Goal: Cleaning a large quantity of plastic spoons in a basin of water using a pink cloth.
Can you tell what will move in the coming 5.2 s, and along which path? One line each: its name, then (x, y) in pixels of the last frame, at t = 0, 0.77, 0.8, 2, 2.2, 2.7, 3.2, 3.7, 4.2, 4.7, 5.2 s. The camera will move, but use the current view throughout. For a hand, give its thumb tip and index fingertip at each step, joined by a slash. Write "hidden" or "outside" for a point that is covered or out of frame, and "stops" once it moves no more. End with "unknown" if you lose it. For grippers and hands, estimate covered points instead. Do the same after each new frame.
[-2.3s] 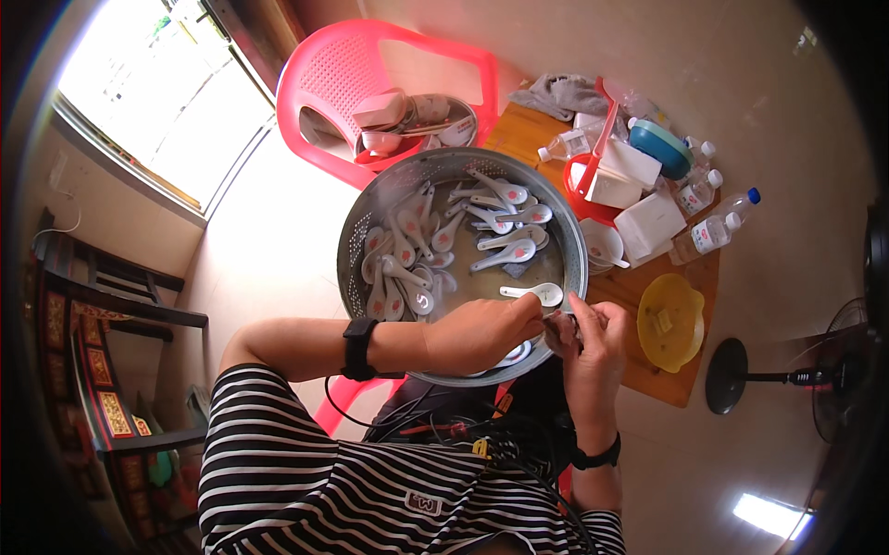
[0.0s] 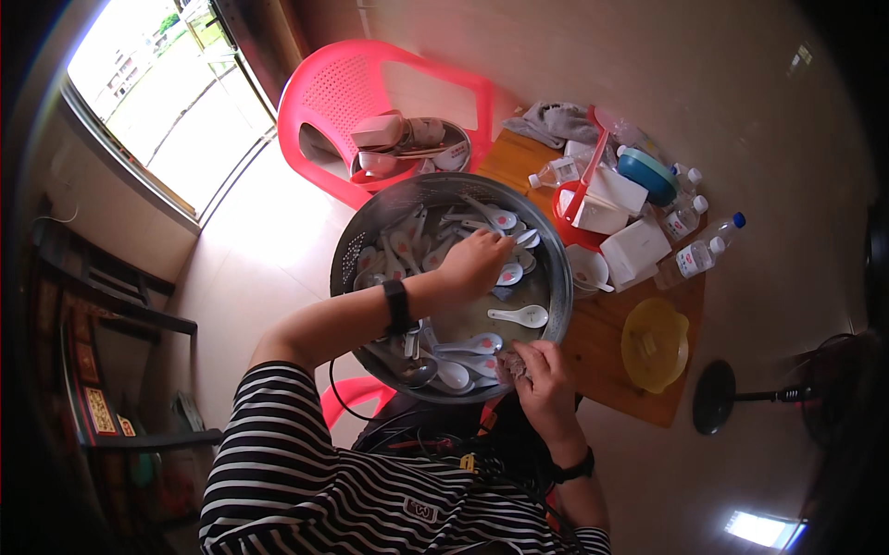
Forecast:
pink cloth: (511, 365) (513, 363) (513, 363) (535, 355) (544, 355) (539, 347) (562, 349) (515, 360) stops
plain white spoon: (526, 316) (529, 315) (529, 315) (524, 337) (524, 343) (526, 349) (539, 338) (521, 312) (531, 303) stops
left hand: (494, 261)/(499, 253) (516, 311)/(508, 293) (515, 316)/(504, 297) (514, 349)/(507, 341) (514, 328)/(514, 367) (522, 356)/(518, 358) (517, 345)/(530, 348) (497, 330)/(498, 327) (511, 309)/(517, 293) (484, 340)/(483, 323) (462, 339)/(470, 325)
right hand: (520, 364)/(517, 343) (521, 366)/(517, 341) (521, 365)/(517, 340) (541, 342)/(551, 328) (553, 339)/(556, 327) (533, 341)/(537, 337) (578, 325)/(579, 321) (527, 348)/(530, 332) (523, 347)/(527, 334) stops

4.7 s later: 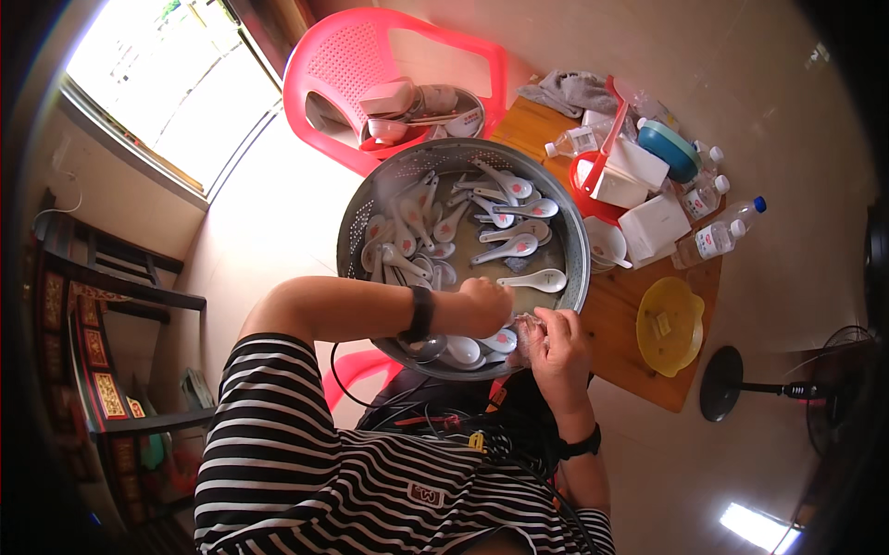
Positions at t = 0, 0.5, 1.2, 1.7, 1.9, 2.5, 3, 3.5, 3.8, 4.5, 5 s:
pink cloth: (525, 337) (525, 336) (543, 340) (572, 322) (571, 311) (576, 344) (567, 352) (565, 350) (552, 344) (549, 349) (554, 341)
white spoon with red motif: hidden (499, 309) (534, 322) (543, 333) (542, 327) (536, 262) (544, 271) stops
white spoon with red motif: hidden hidden hidden hidden hidden hidden (493, 339) (496, 337) (522, 325) (539, 330) (549, 323)
left hand: (496, 314)/(496, 296) (473, 312)/(482, 298) (545, 300)/(532, 335) (541, 329)/(529, 330) (546, 338)/(545, 326) (514, 268)/(516, 260) (512, 288)/(515, 261) (469, 334)/(470, 325) (470, 339)/(479, 329) (522, 324)/(512, 325) (529, 341)/(525, 347)
right hand: (533, 323)/(538, 309) (532, 324)/(537, 309) (554, 327)/(556, 312) (584, 310)/(586, 300) (570, 303)/(572, 301) (596, 328)/(599, 326) (584, 338)/(589, 336) (582, 334)/(585, 332) (559, 331)/(565, 319) (550, 333)/(559, 325) (561, 324)/(572, 306)

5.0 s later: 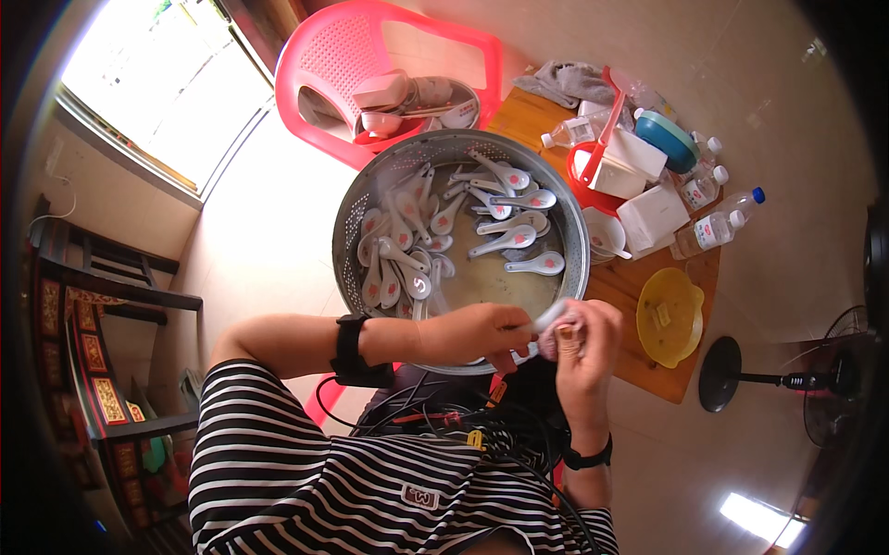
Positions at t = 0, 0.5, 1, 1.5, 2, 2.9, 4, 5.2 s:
pink cloth: (556, 334) (574, 323) (520, 331) (556, 335) (573, 339) (548, 328) (507, 322) (525, 326)
white spoon with red motif: (550, 316) (553, 322) (547, 248) (525, 233) (515, 239) (515, 239) (515, 239) hidden
white spoon with red motif: hidden hidden (507, 342) (507, 342) (517, 335) (519, 308) (492, 320) (513, 237)
left hand: (530, 335)/(526, 340) (531, 340)/(537, 339) (527, 268)/(525, 267) (520, 265)/(527, 250) (500, 353)/(503, 342) (499, 321)/(490, 313) (480, 308)/(483, 308) (496, 277)/(516, 268)
right hand: (562, 317)/(573, 298) (585, 301)/(594, 303) (519, 327)/(528, 322) (570, 321)/(582, 319) (597, 319)/(604, 325) (552, 309)/(565, 307) (522, 306)/(532, 303) (540, 312)/(546, 308)

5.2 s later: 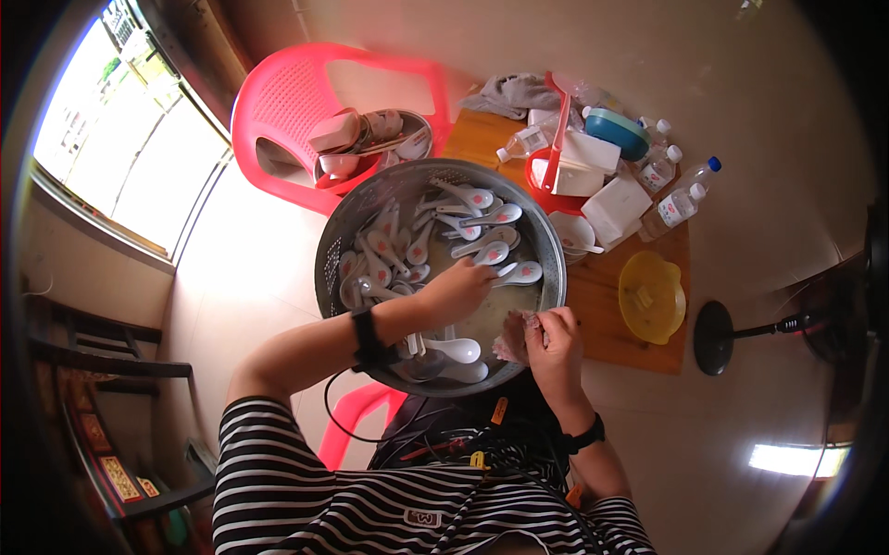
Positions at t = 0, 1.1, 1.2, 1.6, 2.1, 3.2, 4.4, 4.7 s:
pink cloth: (517, 336) (521, 338) (521, 338) (520, 338) (519, 339) (509, 327) (543, 300) (548, 310)
plain white spoon: (458, 350) (458, 350) (458, 350) (458, 350) (467, 348) (498, 318) (524, 312) (525, 315)
left hand: (480, 295)/(497, 282) (428, 285)/(429, 273) (443, 309)/(447, 295) (442, 351)/(441, 336) (441, 348)/(442, 335) (496, 327)/(486, 318) (499, 325)/(507, 326) (491, 333)/(504, 326)

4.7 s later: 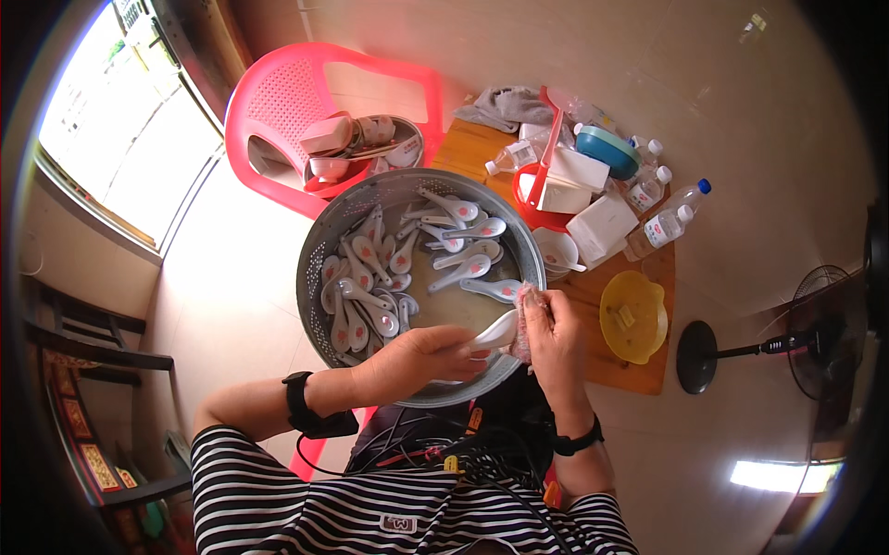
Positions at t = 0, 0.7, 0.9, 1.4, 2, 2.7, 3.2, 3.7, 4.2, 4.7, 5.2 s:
pink cloth: (524, 326) (476, 325) (471, 332) (471, 331) (492, 333) (515, 326) (513, 331) (509, 332) (509, 333) (484, 326) (504, 358)
plain white spoon: (497, 332) (480, 296) (487, 299) (465, 328) (467, 341) (497, 287) stops
white spoon with red motif: hidden hidden hidden hidden hidden hidden hidden hidden (419, 264) (477, 317) (487, 308)
left hand: (466, 347)/(480, 340) (440, 289)/(486, 316) (453, 304)/(483, 323) (474, 352)/(477, 333) (461, 354)/(463, 349) (471, 288)/(466, 283) (466, 272)/(466, 266) (411, 271)/(410, 249) (405, 276)/(403, 260) (466, 342)/(464, 326) (476, 282)/(488, 279)
right hand: (526, 292)/(528, 302) (448, 366)/(434, 343) (455, 375)/(439, 357) (465, 340)/(473, 297) (485, 334)/(499, 298) (517, 319)/(524, 290) (510, 321)/(520, 293) (507, 322)/(516, 295) (508, 325)/(514, 296) (479, 333)/(486, 296) (492, 351)/(500, 303)

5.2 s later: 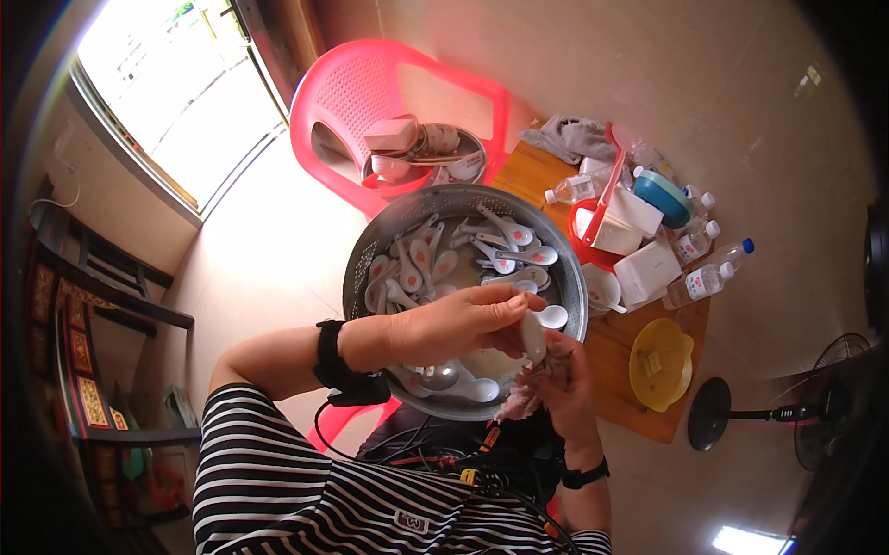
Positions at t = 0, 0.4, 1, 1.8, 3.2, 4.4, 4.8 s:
pink cloth: (536, 384) (535, 375) (566, 360) (527, 365) stops
white spoon with red motif: (532, 334) (528, 326) (535, 348) (513, 370) (537, 288) (513, 291) (513, 291)
left hand: (528, 308)/(537, 306) (543, 343)/(551, 336) (518, 349)/(524, 360) (485, 390)/(512, 359) (512, 312)/(520, 295) (449, 355)/(458, 341) (447, 350)/(452, 341)
right hand: (526, 375)/(541, 331) (522, 368)/(538, 327) (572, 353)/(587, 325) (521, 367)/(536, 347) (530, 357)/(541, 350) stops

